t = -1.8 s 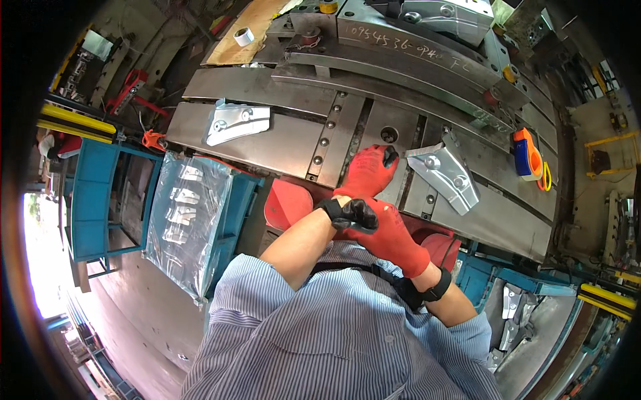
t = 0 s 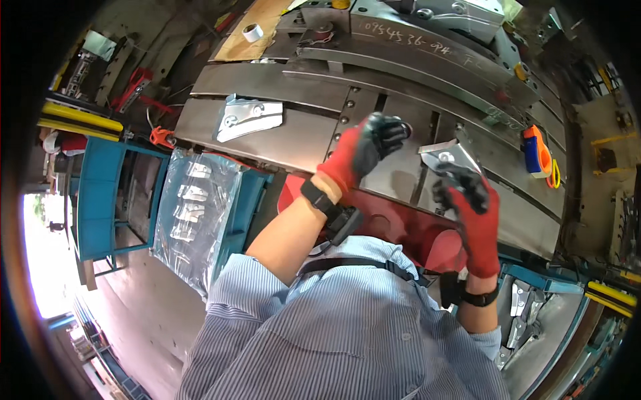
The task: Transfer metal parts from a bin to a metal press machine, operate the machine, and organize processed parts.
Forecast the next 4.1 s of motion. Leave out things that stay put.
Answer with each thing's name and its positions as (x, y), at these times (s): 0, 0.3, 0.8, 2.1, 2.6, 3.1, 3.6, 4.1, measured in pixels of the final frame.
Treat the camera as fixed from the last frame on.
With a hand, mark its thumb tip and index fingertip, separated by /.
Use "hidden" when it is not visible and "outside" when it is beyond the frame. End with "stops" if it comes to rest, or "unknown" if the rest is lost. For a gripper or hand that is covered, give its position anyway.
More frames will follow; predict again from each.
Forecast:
left hand: (382, 118)/(399, 124) (283, 149)/(289, 144) (281, 203)/(283, 192) (290, 208)/(294, 201) (299, 206)/(302, 198) (278, 173)/(270, 174) (412, 11)/(388, 6) outside
right hand: (446, 190)/(452, 171) (489, 232)/(492, 220) (526, 252)/(536, 248) (450, 261)/(448, 252) (452, 258)/(449, 251) (469, 263)/(468, 258) (452, 197)/(485, 168) (449, 194)/(478, 162)

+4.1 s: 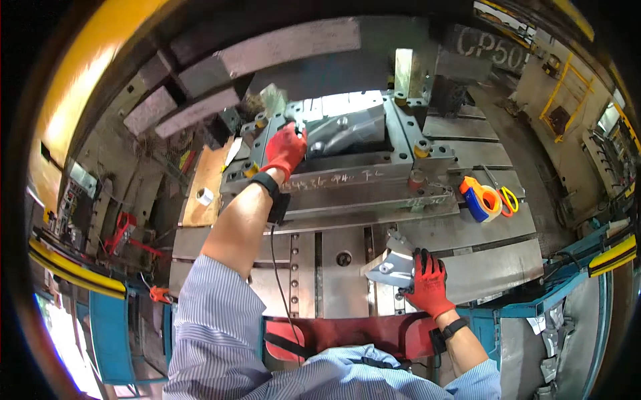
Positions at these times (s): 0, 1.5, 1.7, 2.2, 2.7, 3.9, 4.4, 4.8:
stamped silver metal bracket: (343, 130) (222, 286) (220, 280) (230, 277) stops
stamped silver metal bracket: (397, 267) (397, 267) (397, 267) (372, 170) (342, 135) (343, 128) stops
left hand: (309, 131)/(299, 132) (256, 284)/(237, 269) (261, 279)/(239, 265) (281, 323)/(269, 305) (286, 326)/(275, 312) (280, 338)/(284, 333) (269, 336)/(272, 332) (269, 341)/(272, 336)
right hand: (407, 291)/(423, 253) (421, 288)/(431, 249) (422, 291)/(432, 251) (400, 202)/(404, 148) (361, 137)/(342, 109) (447, 338)/(445, 331) (434, 336)/(438, 327) (430, 338)/(437, 327)

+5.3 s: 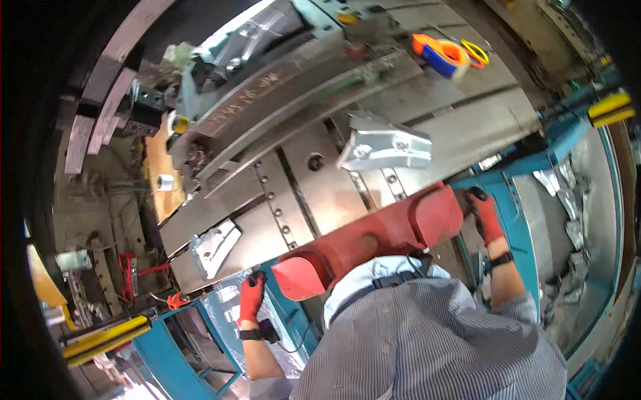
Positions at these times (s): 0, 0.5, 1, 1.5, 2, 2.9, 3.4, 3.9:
stamped silver metal bracket: (250, 42) (250, 42) (251, 43) (222, 89) (220, 248) (211, 258) (215, 249) (215, 249)
stamped silver metal bracket: (386, 148) (386, 148) (386, 148) (386, 148) (386, 148) (365, 146) (243, 45) (244, 57)
left hand: (267, 274)/(265, 274) (210, 117)/(203, 121) (221, 64)/(211, 77) (187, 120)/(179, 120) (202, 242)/(198, 245) (250, 230)/(232, 217) (294, 261)/(273, 251) (295, 263)/(273, 252)
right hand: (469, 196)/(470, 188) (396, 176)/(399, 126) (396, 177)/(395, 129) (399, 172)/(396, 123) (404, 168)/(395, 119) (398, 158)/(386, 105) (283, 47)/(247, 12) (259, 49)/(238, 40)

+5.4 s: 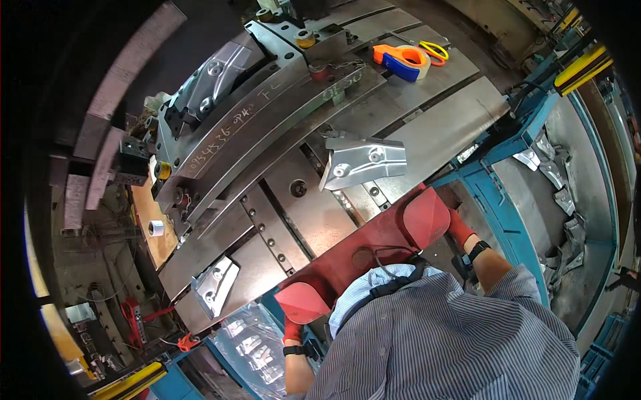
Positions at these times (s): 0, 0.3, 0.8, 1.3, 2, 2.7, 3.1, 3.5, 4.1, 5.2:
stamped silver metal bracket: (215, 80) (215, 80) (215, 80) (215, 80) (200, 84) (216, 290) (213, 296) (211, 292) (219, 283) (219, 283)
stamped silver metal bracket: (364, 162) (364, 162) (364, 162) (364, 162) (364, 162) (364, 162) (364, 162) (349, 164) (210, 85) (216, 80)
left hand: (305, 311)/(300, 301) (296, 311)/(296, 304) (242, 293)/(239, 298) (184, 137)/(175, 146) (169, 125)/(163, 125) (200, 280)/(194, 283) (249, 250)/(229, 244) (255, 263)/(232, 254) (296, 292)/(276, 289) (299, 307)/(300, 300)
right hand: (438, 217)/(435, 207) (433, 216)/(431, 204) (446, 179)/(454, 158) (373, 188)/(365, 140) (374, 183)/(367, 136) (381, 178)/(367, 131) (385, 177)/(369, 132) (377, 169)/(355, 120) (243, 77)/(204, 56) (453, 169)/(452, 157)

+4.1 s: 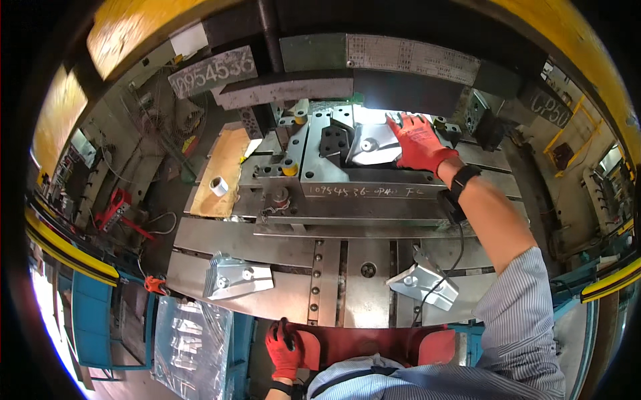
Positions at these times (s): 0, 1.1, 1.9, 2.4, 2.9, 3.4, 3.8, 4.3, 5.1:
stamped silver metal bracket: (383, 143) (386, 142) (386, 142) (386, 142) (386, 142) (386, 142) (386, 139) (278, 249) (253, 273)
left hand: (298, 335)/(286, 321) (275, 342)/(279, 338) (269, 346)/(274, 343) (278, 347)/(281, 343) (266, 243)/(258, 240) (352, 139)/(333, 139) (350, 131)/(340, 130) (243, 232)/(236, 230) (301, 269)/(278, 251)
right hand: (406, 160)/(395, 117) (475, 324)/(480, 315) (432, 350)/(439, 339) (439, 350)/(442, 342) (449, 309)/(472, 290) (412, 304)/(434, 266) (412, 301)/(433, 264) (420, 300)/(439, 260) (426, 299)/(441, 259)

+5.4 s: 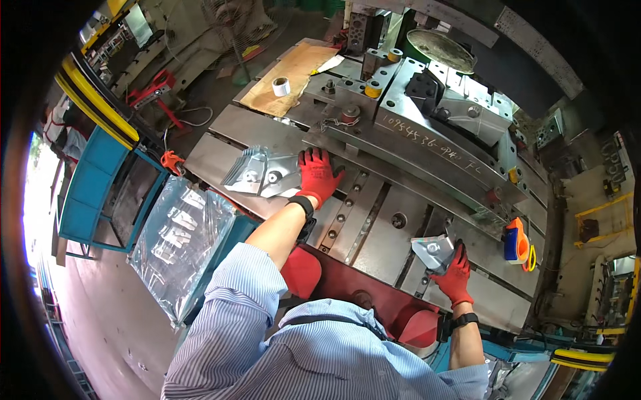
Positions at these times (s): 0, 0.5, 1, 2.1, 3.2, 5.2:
stamped silver metal bracket: (288, 175) (262, 173) (280, 178) stops
stamped silver metal bracket: (436, 251) (436, 251) (453, 238) (460, 114) (476, 115) (476, 115)
left hand: (344, 171)/(328, 149) (312, 196)/(310, 172) (293, 248)/(288, 230) (294, 253)/(289, 240) (275, 258)/(278, 251) (444, 86)/(432, 81)
right hand: (434, 275)/(466, 243) (433, 276)/(466, 245) (449, 263)/(484, 231) (464, 125)/(469, 97) (414, 327)/(423, 321) (427, 274)/(461, 251)

